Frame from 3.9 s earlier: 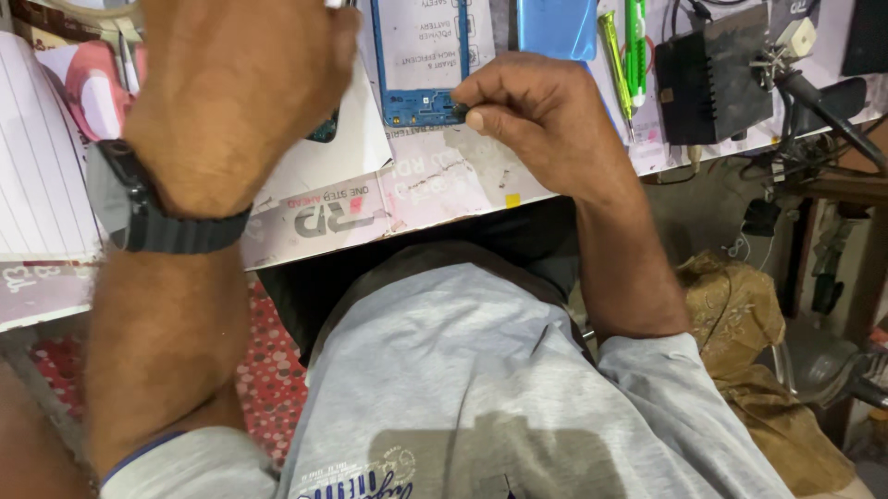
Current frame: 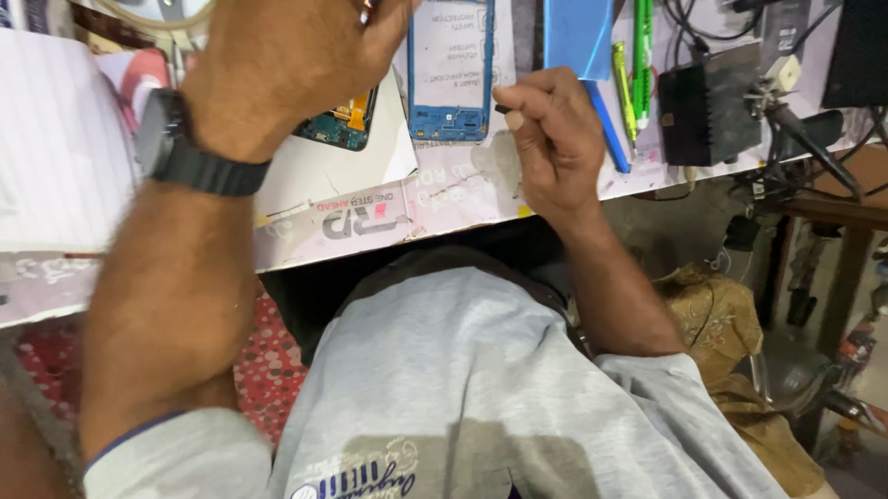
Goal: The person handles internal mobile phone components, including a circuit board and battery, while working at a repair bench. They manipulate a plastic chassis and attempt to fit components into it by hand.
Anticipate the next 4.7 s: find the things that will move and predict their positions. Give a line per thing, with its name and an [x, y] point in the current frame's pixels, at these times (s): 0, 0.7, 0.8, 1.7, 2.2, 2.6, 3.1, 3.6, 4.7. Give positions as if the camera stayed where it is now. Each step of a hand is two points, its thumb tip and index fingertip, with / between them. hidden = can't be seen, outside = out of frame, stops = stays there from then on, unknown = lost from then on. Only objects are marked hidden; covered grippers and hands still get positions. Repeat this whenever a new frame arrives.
blue plastic phone chassis frame: [451, 55] [451, 55] [451, 55] [504, 25] [420, 32] [434, 8] [388, 60] [354, 86] [337, 99]
small black speaker module: [502, 107] hidden hidden hidden hidden hidden hidden hidden [507, 127]
opened phone with orange flex cables: [347, 83] [324, 38] [324, 30] [363, 83] [385, 142] stops
right hand: [509, 112]/[503, 92] [483, 95]/[498, 70] [464, 62]/[485, 34] [561, 7]/outside [472, 37]/outside [491, 80]/[498, 27] [437, 114]/[456, 96] [456, 134]/[457, 58] [518, 133]/[514, 113]

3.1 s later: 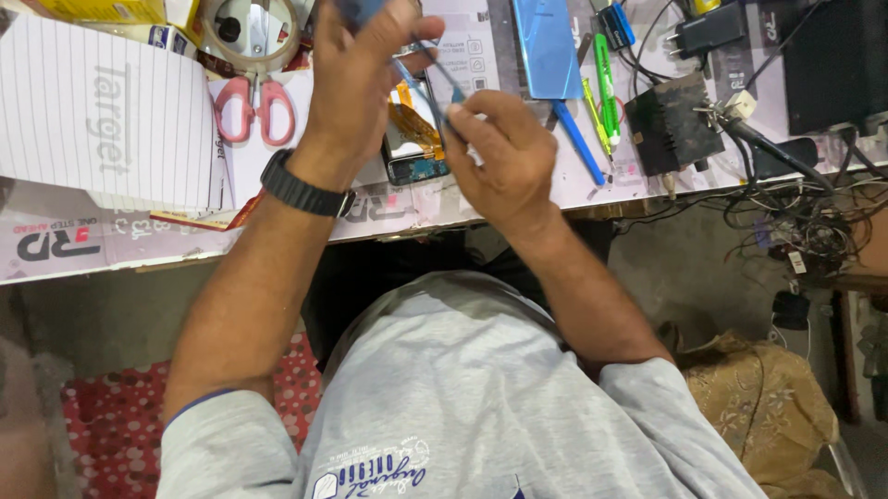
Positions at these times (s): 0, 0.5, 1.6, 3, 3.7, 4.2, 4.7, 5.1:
blue plastic phone chassis frame: [413, 62] [393, 83] [380, 103] [369, 115] [359, 102] [337, 92] [326, 108] [366, 119]
small black speaker module: hidden hidden [502, 147] [505, 150] [448, 157] [422, 143] [407, 155] [424, 164]
left hand: [391, 11]/outside [339, 6]/[402, 17] [391, 78]/[369, 86] [355, 78]/[377, 82] [328, 82]/[364, 69] [287, 69]/[345, 67] [272, 60]/[322, 110] [351, 94]/[388, 84]
right hand: [447, 125]/[458, 103] [461, 137]/[461, 91] [512, 153]/[507, 136] [515, 154]/[510, 145] [450, 166]/[446, 149] [426, 154]/[424, 136] [418, 153]/[413, 145] [428, 163]/[424, 155]

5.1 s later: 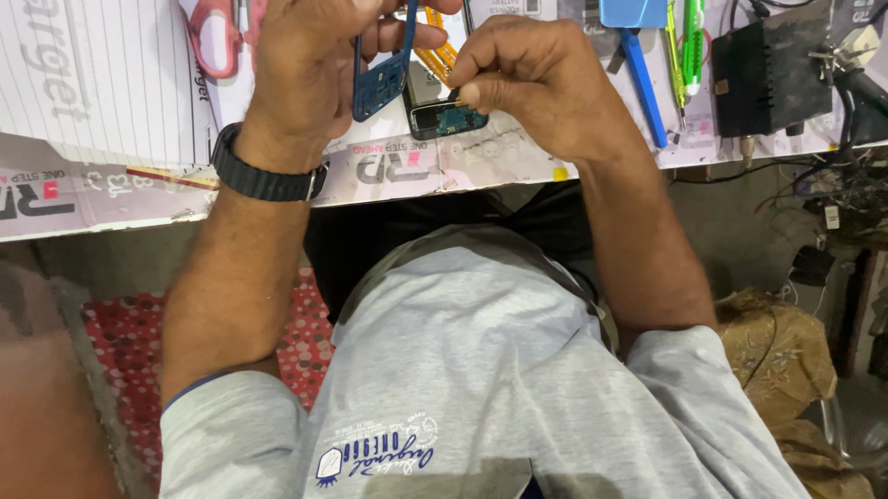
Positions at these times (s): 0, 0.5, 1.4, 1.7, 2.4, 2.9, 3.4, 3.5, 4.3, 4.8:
blue plastic phone chassis frame: [384, 28] [390, 31] [361, 32] [362, 34] outside stops
small black speaker module: [455, 94] [469, 93] [504, 164] [521, 164] [416, 44] [395, 48] [388, 41] [386, 41] [398, 37] [384, 37]
left hand: outside outside/[389, 4] outside/[346, 37] outside/[346, 39] outside outside outside outside outside outside
right hand: [460, 94]/[456, 83] [476, 89]/[471, 80] [518, 156]/[515, 149] [528, 156]/[527, 149] [427, 44]/[425, 21] [404, 50]/[396, 30] [396, 39]/[389, 18] [393, 36]/[386, 15] [412, 41]/[422, 13] [416, 53]/[403, 8]

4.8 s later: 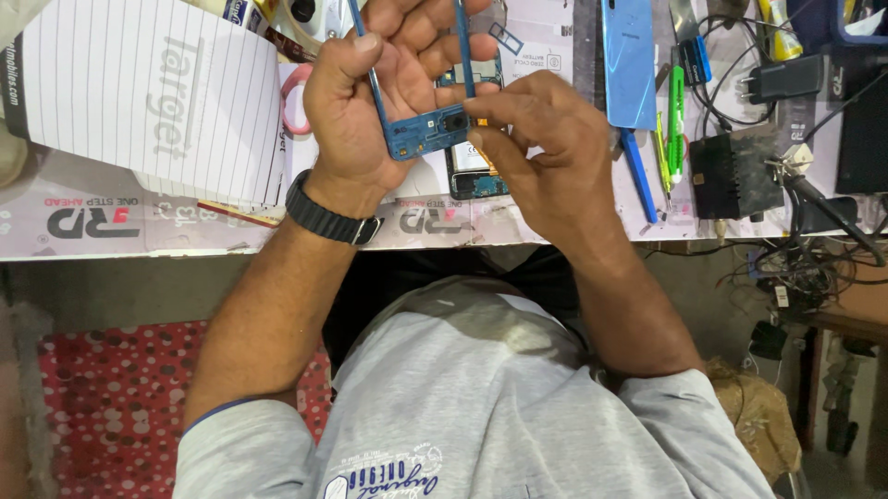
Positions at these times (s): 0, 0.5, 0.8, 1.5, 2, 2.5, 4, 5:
blue plastic phone chassis frame: [413, 58] [422, 59] [421, 63] [433, 15] [441, 19] [437, 31] [429, 77] [435, 82]
small black speaker module: [452, 122] [452, 124] [450, 128] [469, 123] [472, 125] [477, 130] [459, 136] [456, 145]
left hand: [366, 37]/[430, 8] [379, 40]/[445, 4] [379, 40]/outside [383, 4]/outside [387, 6]/outside [390, 5]/outside [376, 16]/[451, 28] [391, 22]/[458, 48]
right hand: [473, 136]/[475, 105] [465, 134]/[463, 110] [463, 137]/[461, 113] [489, 100]/[498, 75] [492, 101]/[497, 78] [485, 110]/[499, 85] [468, 156]/[467, 129] [467, 158]/[466, 136]

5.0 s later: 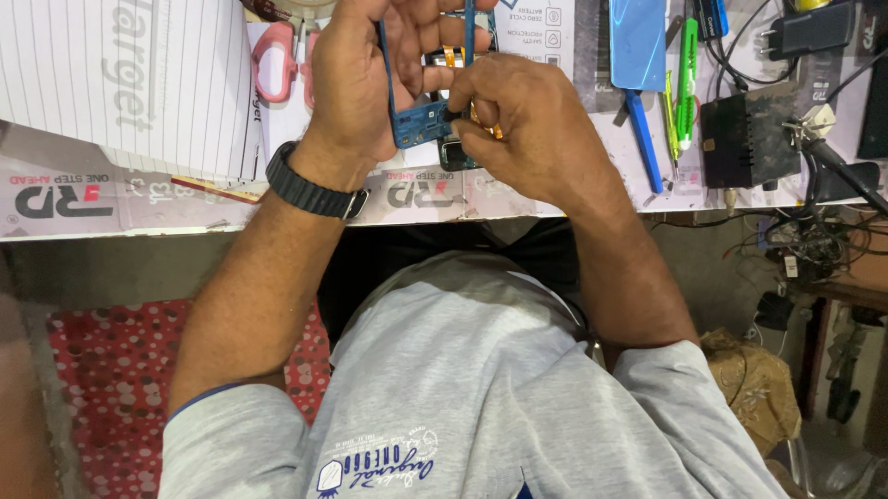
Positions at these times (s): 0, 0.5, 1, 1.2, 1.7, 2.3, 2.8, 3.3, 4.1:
blue plastic phone chassis frame: [426, 44] [425, 49] [440, 40] [607, 58] [548, 42] [461, 59] [456, 44] outside [592, 10]
small black speaker module: [452, 115] [455, 107] [457, 98] [489, 102] [547, 110] [500, 121] [508, 107] hidden hidden
left hand: outside/[450, 4] outside/[446, 13] outside [572, 130]/[603, 26] [564, 23]/outside [428, 2]/outside outside outside [499, 3]/outside
right hand: [464, 129]/[463, 105] [459, 139]/[465, 121] [509, 94]/[503, 69] [594, 64]/[533, 47] [582, 96]/[553, 62] [544, 140]/[525, 119] [514, 129]/[533, 97] [591, 80]/[582, 53] [612, 96]/[638, 78]

